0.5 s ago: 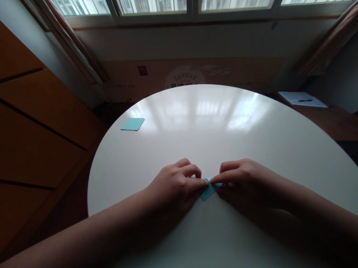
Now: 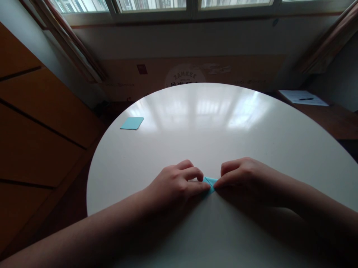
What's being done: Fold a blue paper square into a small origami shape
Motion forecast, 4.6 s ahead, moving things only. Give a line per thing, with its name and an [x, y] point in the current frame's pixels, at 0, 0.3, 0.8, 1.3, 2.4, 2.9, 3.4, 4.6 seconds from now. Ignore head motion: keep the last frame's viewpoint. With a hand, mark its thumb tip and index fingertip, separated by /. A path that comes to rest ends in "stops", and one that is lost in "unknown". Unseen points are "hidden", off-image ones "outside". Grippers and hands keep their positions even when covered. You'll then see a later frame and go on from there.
left hand: [202, 190]/[211, 189] [203, 194]/[214, 189] [202, 193]/[214, 189] [202, 190]/[209, 188] [202, 190]/[211, 187] [199, 187]/[213, 188] [201, 189]/[210, 189] [205, 180]/[208, 176]
right hand: [224, 190]/[215, 194] [225, 189]/[216, 193] [223, 187]/[217, 191] [220, 182]/[211, 187] [218, 182]/[212, 184] [228, 182]/[227, 189] [223, 174]/[215, 169] [223, 152]/[222, 153]

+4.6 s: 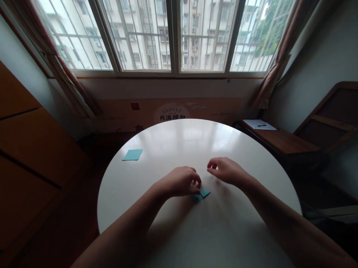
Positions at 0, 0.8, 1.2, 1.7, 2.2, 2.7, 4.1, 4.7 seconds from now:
folded blue origami paper: [202, 195] [204, 190] [202, 186] [198, 183] [197, 182] [200, 166] [201, 166] [196, 169]
left hand: [199, 193]/[201, 190] [201, 189]/[202, 187] [199, 183]/[200, 180] [197, 178]/[200, 174] [193, 183]/[194, 181] [197, 165]/[194, 168] [203, 166]/[200, 172] [200, 163]/[197, 169]
right hand: [208, 171]/[208, 172] [209, 185]/[206, 185] [207, 185]/[204, 185] [205, 178]/[200, 181] [203, 183]/[200, 181] [204, 169]/[205, 171] [204, 167]/[204, 162] [203, 173]/[200, 169]

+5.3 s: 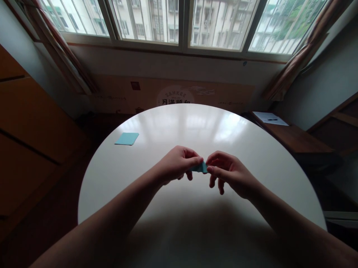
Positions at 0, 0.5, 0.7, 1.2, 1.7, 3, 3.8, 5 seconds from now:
folded blue origami paper: [201, 167] [203, 166] [204, 166] [204, 167] [202, 167] [192, 205] [189, 210] [190, 211]
left hand: [205, 160]/[204, 167] [209, 165]/[205, 169] [207, 167]/[206, 169] [207, 165]/[206, 168] [205, 162]/[204, 166] [177, 244]/[190, 228] [181, 234]/[189, 218] [180, 232]/[189, 218]
right hand: [207, 171]/[207, 167] [207, 170]/[208, 167] [207, 171]/[207, 168] [206, 170]/[206, 167] [210, 161]/[208, 161] [197, 214]/[194, 218] [195, 208]/[202, 211] [196, 206]/[202, 210]

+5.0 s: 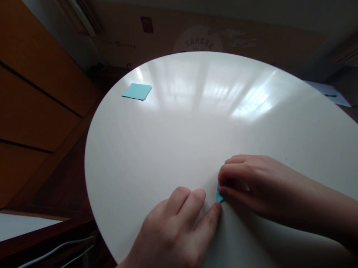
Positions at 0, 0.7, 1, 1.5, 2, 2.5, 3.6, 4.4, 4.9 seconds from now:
folded blue origami paper: [219, 194] [219, 194] [219, 193] [219, 191] [222, 191] [221, 191] [222, 183] [221, 183] [220, 188]
left hand: [206, 219]/[218, 202] [205, 219]/[213, 208] [210, 228]/[221, 213] [212, 226]/[224, 212] [214, 233]/[226, 208] [214, 235]/[225, 203] [209, 229]/[223, 201] [217, 223]/[225, 206] [207, 225]/[213, 210]
right hand: [225, 188]/[235, 196] [225, 186]/[236, 194] [224, 186]/[236, 194] [225, 186]/[233, 189] [230, 184]/[236, 191] [229, 186]/[235, 193] [251, 206]/[228, 197] [245, 205]/[224, 201] [243, 205]/[224, 202]

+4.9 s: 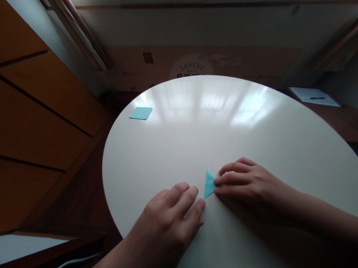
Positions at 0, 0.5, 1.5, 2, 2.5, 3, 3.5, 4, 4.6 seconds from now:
folded blue origami paper: [209, 185] [214, 184] [217, 171] [227, 141] [238, 131] [234, 138] [234, 147] [236, 155] [239, 152]
left hand: [198, 213]/[204, 202] [208, 197]/[206, 201] [208, 176]/[207, 179] [218, 144]/[219, 146] [234, 130]/[227, 137] [232, 136]/[227, 143] [234, 143]/[230, 148] [232, 152]/[229, 154] [230, 149]/[232, 150]
right hand: [227, 196]/[213, 196] [231, 189]/[222, 185] [236, 163]/[227, 157] [231, 147]/[226, 137] [245, 118]/[234, 125] [236, 135]/[231, 140] [234, 141]/[233, 143] [232, 152]/[232, 153] [238, 149]/[239, 150]

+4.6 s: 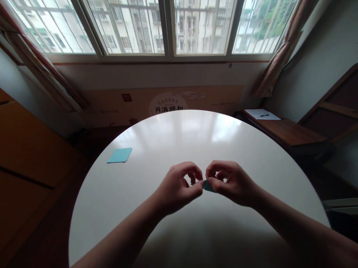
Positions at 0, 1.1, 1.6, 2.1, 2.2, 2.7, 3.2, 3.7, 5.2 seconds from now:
folded blue origami paper: [208, 185] [206, 169] [205, 173] [204, 170] [203, 170] [204, 174] [204, 177] [202, 170] [205, 179]
left hand: [201, 185]/[202, 185] [206, 170]/[203, 181] [203, 170]/[205, 174] [202, 166]/[204, 171] [202, 166]/[205, 172] [204, 170]/[207, 175] [206, 174]/[207, 175] [206, 172]/[206, 175] [204, 176]/[207, 178]
right hand: [207, 183]/[208, 184] [207, 176]/[210, 166] [208, 179]/[205, 164] [207, 178]/[205, 162] [207, 178]/[205, 164] [210, 179]/[205, 171] [211, 180]/[205, 171] [205, 177]/[206, 175] [205, 175]/[204, 175]

